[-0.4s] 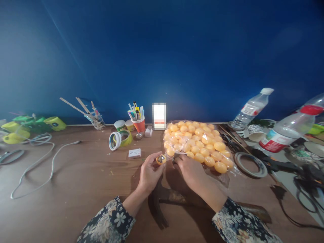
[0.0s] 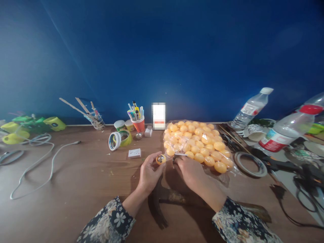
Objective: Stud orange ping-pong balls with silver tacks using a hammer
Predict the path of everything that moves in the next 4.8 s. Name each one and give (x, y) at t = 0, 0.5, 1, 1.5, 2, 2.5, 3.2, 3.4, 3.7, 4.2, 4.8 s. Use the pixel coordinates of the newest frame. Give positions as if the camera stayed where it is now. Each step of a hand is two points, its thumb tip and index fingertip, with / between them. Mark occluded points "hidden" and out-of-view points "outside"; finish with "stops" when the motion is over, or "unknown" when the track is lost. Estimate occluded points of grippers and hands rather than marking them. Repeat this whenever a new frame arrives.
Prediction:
right hand: (176, 163)/(176, 166) (183, 163)/(179, 166) (183, 163)/(181, 168) (183, 160)/(181, 163) (182, 162)/(180, 166) (181, 163)/(180, 166) (179, 162)/(176, 165) (177, 163)/(175, 167) (176, 162)/(173, 164) (172, 160)/(172, 159) (168, 163)/(171, 164)

